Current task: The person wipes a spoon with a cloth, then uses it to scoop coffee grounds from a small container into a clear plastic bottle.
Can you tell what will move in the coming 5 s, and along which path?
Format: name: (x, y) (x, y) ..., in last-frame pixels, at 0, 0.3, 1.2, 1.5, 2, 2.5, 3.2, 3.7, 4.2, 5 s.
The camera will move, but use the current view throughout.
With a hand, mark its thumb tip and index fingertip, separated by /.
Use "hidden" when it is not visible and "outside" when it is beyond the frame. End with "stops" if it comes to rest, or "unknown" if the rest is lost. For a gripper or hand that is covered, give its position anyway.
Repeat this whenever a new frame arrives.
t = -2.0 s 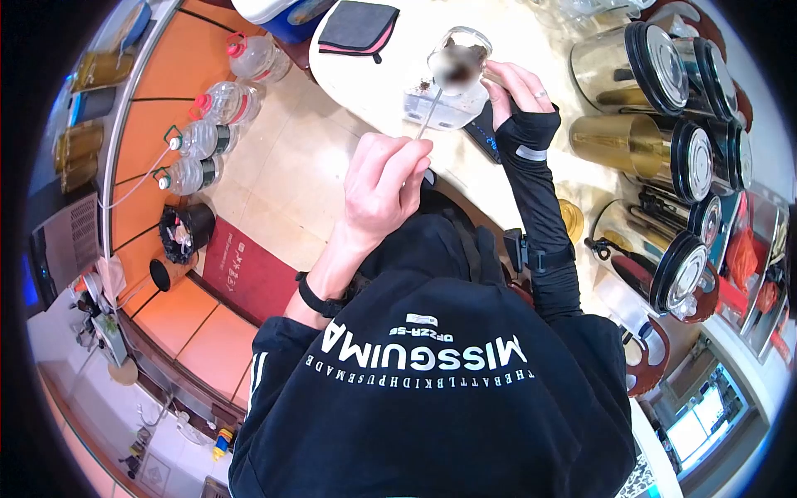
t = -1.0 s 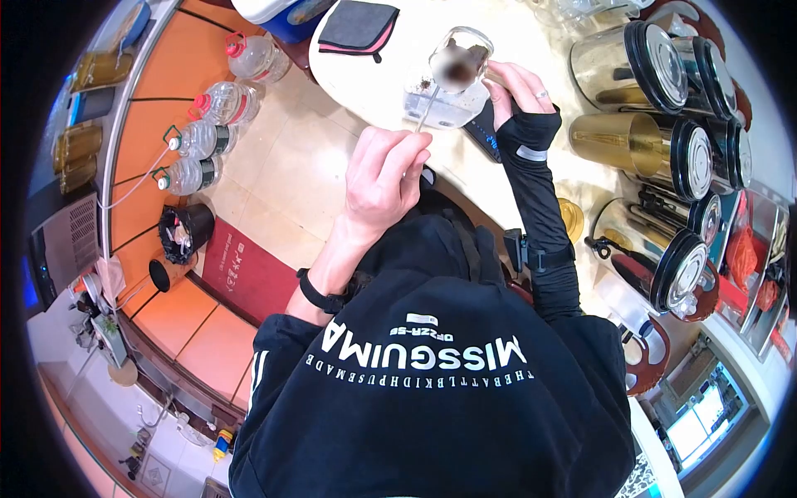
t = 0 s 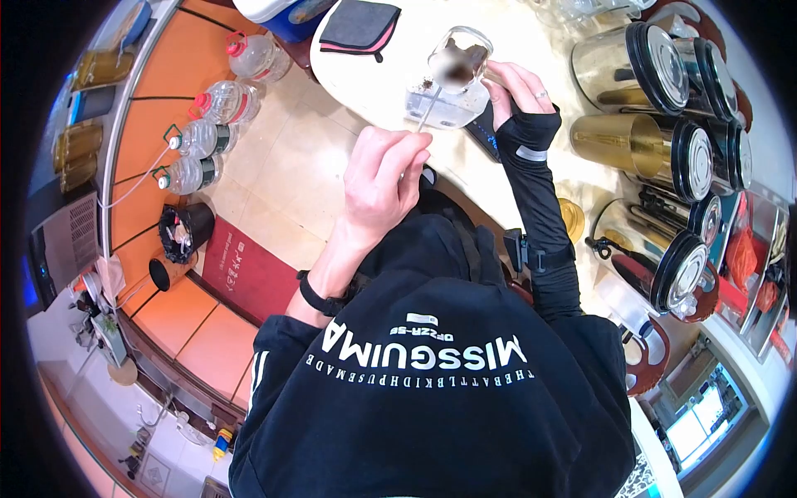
left hand: (426, 146)/(425, 133) (425, 148)/(425, 137) (430, 153)/(427, 142) (429, 154)/(427, 144) (427, 158)/(425, 145) (429, 162)/(426, 151) (419, 162)/(416, 149) (402, 159)/(408, 140) (388, 160)/(397, 138) (395, 143)/(401, 122)

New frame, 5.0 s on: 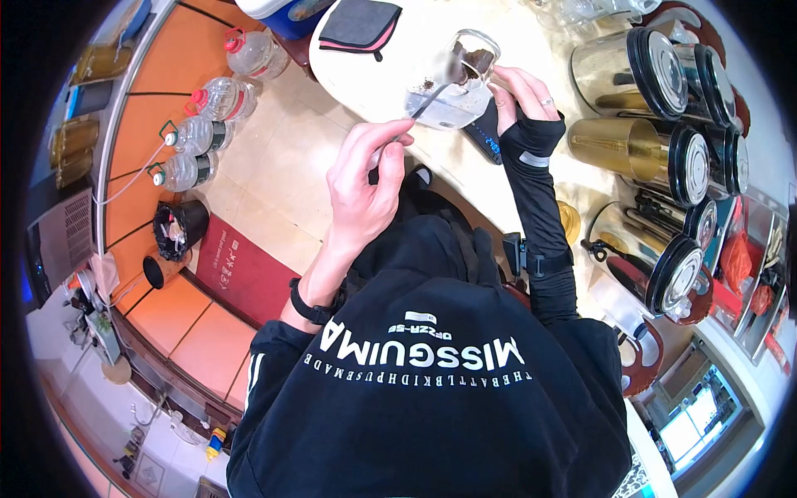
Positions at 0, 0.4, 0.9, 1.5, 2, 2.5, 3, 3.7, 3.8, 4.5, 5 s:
left hand: (397, 144)/(404, 123) (397, 145)/(407, 126) (402, 144)/(408, 124) (409, 137)/(408, 116) (411, 145)/(407, 125) (418, 145)/(412, 125) (435, 143)/(430, 118) (431, 161)/(425, 137) (430, 161)/(423, 136) (431, 153)/(427, 127) (430, 156)/(426, 134)

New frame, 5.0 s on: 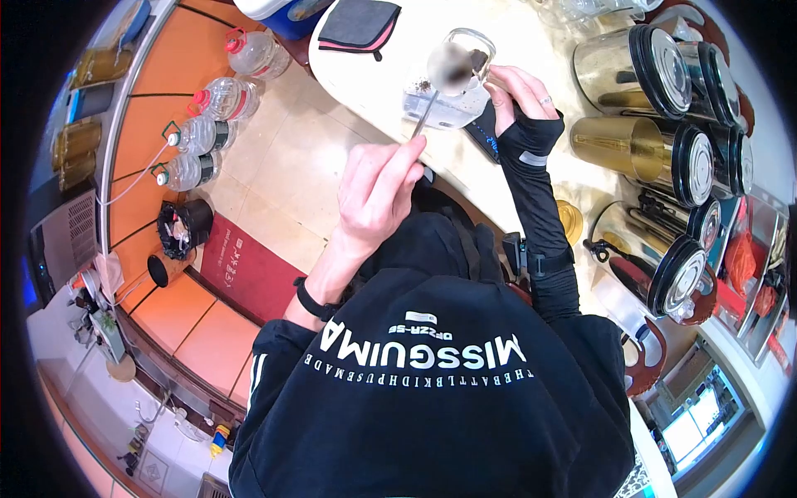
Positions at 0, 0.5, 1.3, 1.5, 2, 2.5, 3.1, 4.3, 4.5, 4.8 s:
left hand: (424, 160)/(419, 138) (420, 162)/(421, 141) (414, 159)/(411, 140) (412, 157)/(409, 138) (411, 155)/(417, 137) (401, 163)/(423, 147) (399, 174)/(421, 150) (407, 167)/(429, 142) (408, 166)/(431, 142) (411, 159)/(435, 139)

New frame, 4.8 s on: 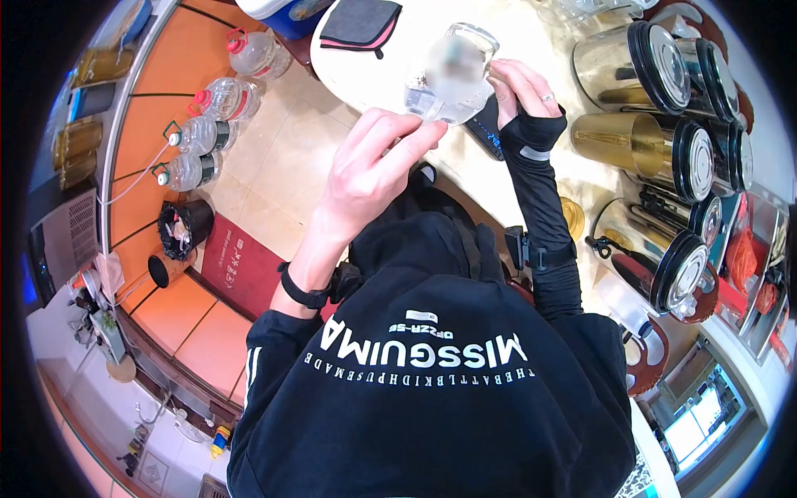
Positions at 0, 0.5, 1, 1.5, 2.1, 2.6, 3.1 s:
long metal spoon: (433, 112) (428, 110) (426, 113) (428, 120) stops
left hand: (414, 149)/(438, 128) (411, 149)/(431, 127) (405, 153)/(426, 132) (402, 163)/(426, 143) (401, 158)/(425, 142) (405, 167)/(427, 150) (400, 162)/(420, 146)

